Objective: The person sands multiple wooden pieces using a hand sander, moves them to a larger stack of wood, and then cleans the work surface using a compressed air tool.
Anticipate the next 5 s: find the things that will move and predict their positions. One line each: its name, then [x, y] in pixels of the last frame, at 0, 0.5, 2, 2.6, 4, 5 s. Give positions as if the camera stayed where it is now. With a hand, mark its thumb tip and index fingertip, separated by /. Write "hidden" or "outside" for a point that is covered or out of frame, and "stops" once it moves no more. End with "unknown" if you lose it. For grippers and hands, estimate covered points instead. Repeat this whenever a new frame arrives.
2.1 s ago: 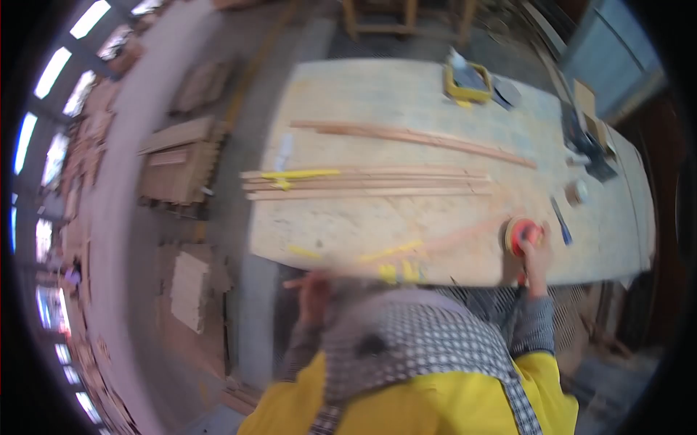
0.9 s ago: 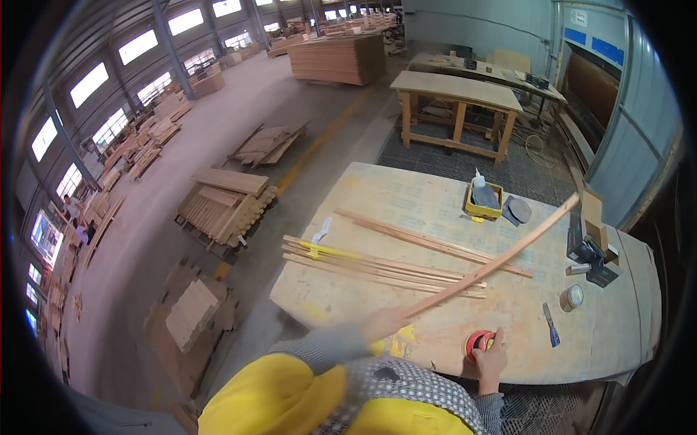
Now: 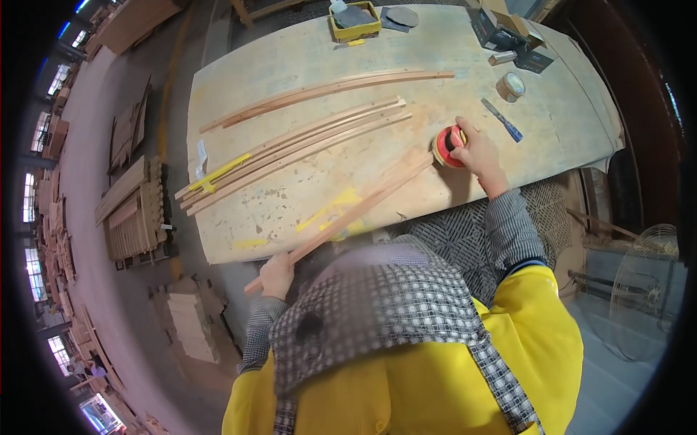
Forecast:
red hand sander: [450, 147] [365, 201] [356, 203] [415, 155] [350, 205] [335, 213]
long wooden strip: [354, 213] [365, 205] [359, 201] [344, 210] [346, 208] [344, 202]
left hand: [292, 262]/[285, 259] [290, 267]/[284, 268] [285, 278]/[281, 277] [284, 265]/[279, 262] [288, 262]/[282, 262] [292, 260]/[283, 258]
right hand: [457, 152]/[460, 121] [362, 210]/[355, 194] [352, 216]/[342, 201] [424, 165]/[424, 136] [347, 216]/[340, 204] [337, 227]/[324, 214]

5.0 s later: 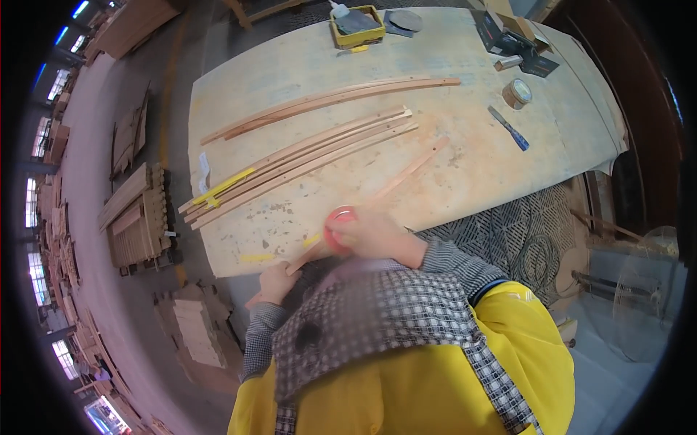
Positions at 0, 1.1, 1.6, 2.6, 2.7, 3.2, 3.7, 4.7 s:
red hand sander: [342, 229] [435, 191] [435, 191] [444, 192] [442, 192] [441, 193] [431, 183] [434, 188]
long wooden strip: [351, 220] [284, 177] [298, 175] [284, 184] [286, 183] [298, 172] stops
long wooden strip: [318, 96] [318, 96] [318, 96] [318, 96] [318, 96] [309, 114] [321, 115] [363, 192]
bundle of wooden strips with yellow tape: [298, 158] [298, 158] [299, 166] [289, 173] [289, 173] [292, 160] stops
left hand: [299, 272]/[290, 271] [236, 212]/[229, 206] [243, 201]/[230, 191] [270, 180]/[258, 169] [272, 180]/[259, 172] [251, 144]/[245, 133] [269, 126]/[267, 120] [320, 253]/[312, 250]
right hand: [343, 243]/[330, 230] [439, 202]/[457, 171] [437, 203]/[456, 172] [448, 203]/[464, 171] [447, 203]/[462, 171] [444, 204]/[461, 173] [406, 170]/[412, 137] [398, 194]/[400, 158]

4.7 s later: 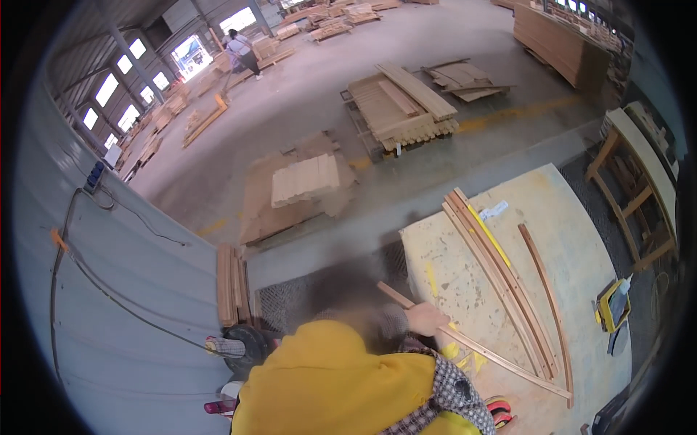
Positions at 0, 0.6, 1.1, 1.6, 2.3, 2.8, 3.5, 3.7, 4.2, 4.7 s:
red hand sander: [498, 412] [495, 399] [501, 382] [513, 392] [526, 412] [469, 344] [524, 405] [495, 383] [518, 394] [451, 333]
long wooden strip: [479, 349] [452, 341] [445, 346] [444, 345] [447, 346] [448, 344] [448, 343] [447, 343] [443, 338] [454, 345]
left hand: [440, 331]/[441, 323] [400, 306]/[398, 302] [404, 305]/[404, 304] [402, 300]/[400, 299] [408, 298]/[408, 295] [412, 299]/[413, 296] [410, 296]/[409, 292] [407, 295]/[407, 291] [414, 298]/[416, 297] [425, 312]/[434, 311]
right hand: [493, 387]/[520, 381] [480, 411]/[512, 401] [500, 388]/[513, 377] [509, 397]/[528, 387] [521, 417]/[541, 409] [460, 350]/[468, 338] [523, 407]/[540, 401] [489, 386]/[505, 374] [512, 405]/[534, 393] [440, 344]/[446, 326]

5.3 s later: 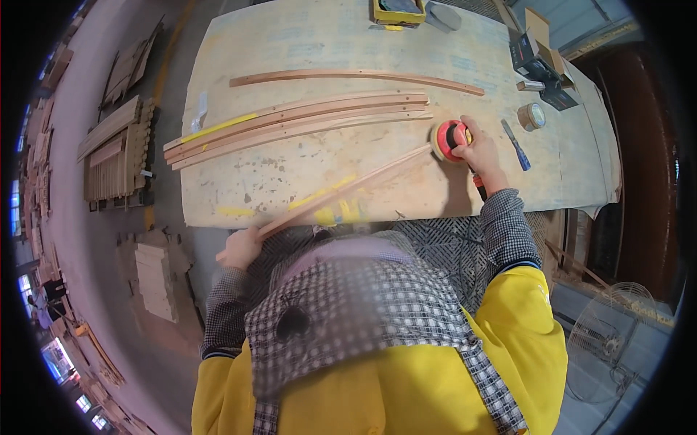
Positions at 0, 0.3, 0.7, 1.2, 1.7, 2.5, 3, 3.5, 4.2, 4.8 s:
red hand sander: [451, 140] [370, 175] [309, 212] [431, 146] [407, 157] [314, 211] [456, 172] [454, 180] [453, 171] [437, 195]
long wooden strip: [338, 194] [342, 192] [347, 192] [342, 194] [344, 186] [346, 195] [325, 198] [235, 207] [378, 80] [318, 210]
left hand: [257, 235]/[254, 235] [262, 236]/[263, 228] [261, 239]/[257, 240] [262, 239]/[257, 241] [262, 238]/[257, 242] [263, 241]/[260, 239] [281, 228]/[288, 242] [155, 217]/[167, 215] [342, 148]/[332, 137] [282, 231]/[282, 228]
right hand: [458, 151]/[463, 119] [371, 186]/[364, 160] [313, 224]/[300, 215] [434, 155]/[444, 126] [405, 166]/[407, 141] [323, 223]/[301, 211] [459, 179]/[489, 152] [453, 182]/[470, 152] [445, 175]/[461, 147] [436, 207]/[463, 178]

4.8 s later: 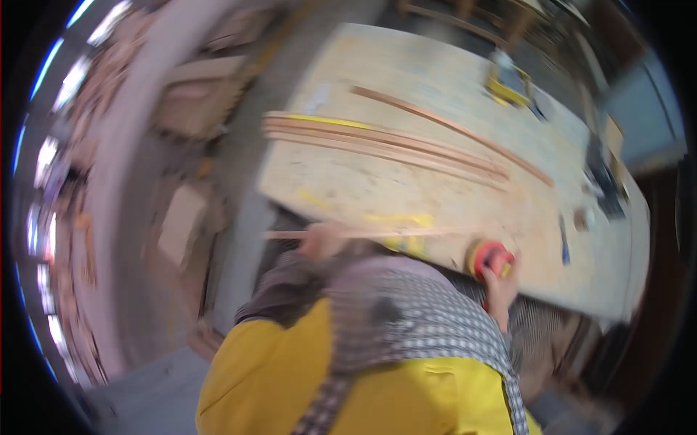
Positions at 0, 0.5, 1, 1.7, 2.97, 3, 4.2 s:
red hand sander: [490, 260] [449, 242] [497, 229] [492, 235] [514, 233] [511, 232] [417, 231]
long wooden strip: [387, 233] [401, 236] [393, 235] [399, 237] [404, 232] stops
left hand: [347, 237]/[347, 234] [333, 234]/[333, 230] [332, 233]/[332, 231] [326, 237]/[324, 231] [332, 235]/[330, 229] [333, 235]/[330, 229] [335, 238]/[331, 235]
right hand: [486, 269]/[516, 253] [445, 252]/[455, 224] [499, 236]/[513, 212] [494, 243]/[504, 221] [513, 244]/[528, 220] [512, 245]/[526, 221] [416, 238]/[414, 217]

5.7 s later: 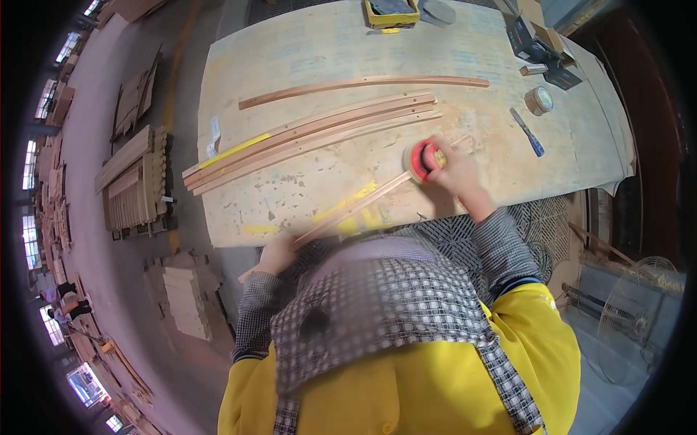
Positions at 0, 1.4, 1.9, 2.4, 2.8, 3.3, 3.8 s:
red hand sander: [426, 160] [450, 185] [442, 184] [452, 188] [452, 186] [447, 188] [441, 183]
long wooden strip: [357, 207] [322, 164] [320, 155] [329, 162] stops
long wooden strip: [364, 82] [364, 82] [364, 82] [364, 82] [364, 82] [364, 82] [381, 91]
bundle of wooden strips with yellow tape: [308, 130] [308, 130] [312, 136] [315, 146] [319, 146] stops
left hand: [297, 245]/[299, 233] [271, 181]/[265, 178] [257, 168]/[249, 160] [173, 183]/[181, 183] [176, 183]/[193, 172] [224, 126]/[214, 114] [272, 116]/[264, 112]
right hand: [435, 170]/[434, 141] [449, 200]/[469, 165] [445, 194]/[464, 167] [454, 199]/[474, 170] [454, 195]/[474, 167] [447, 200]/[468, 173] [441, 192]/[460, 171]

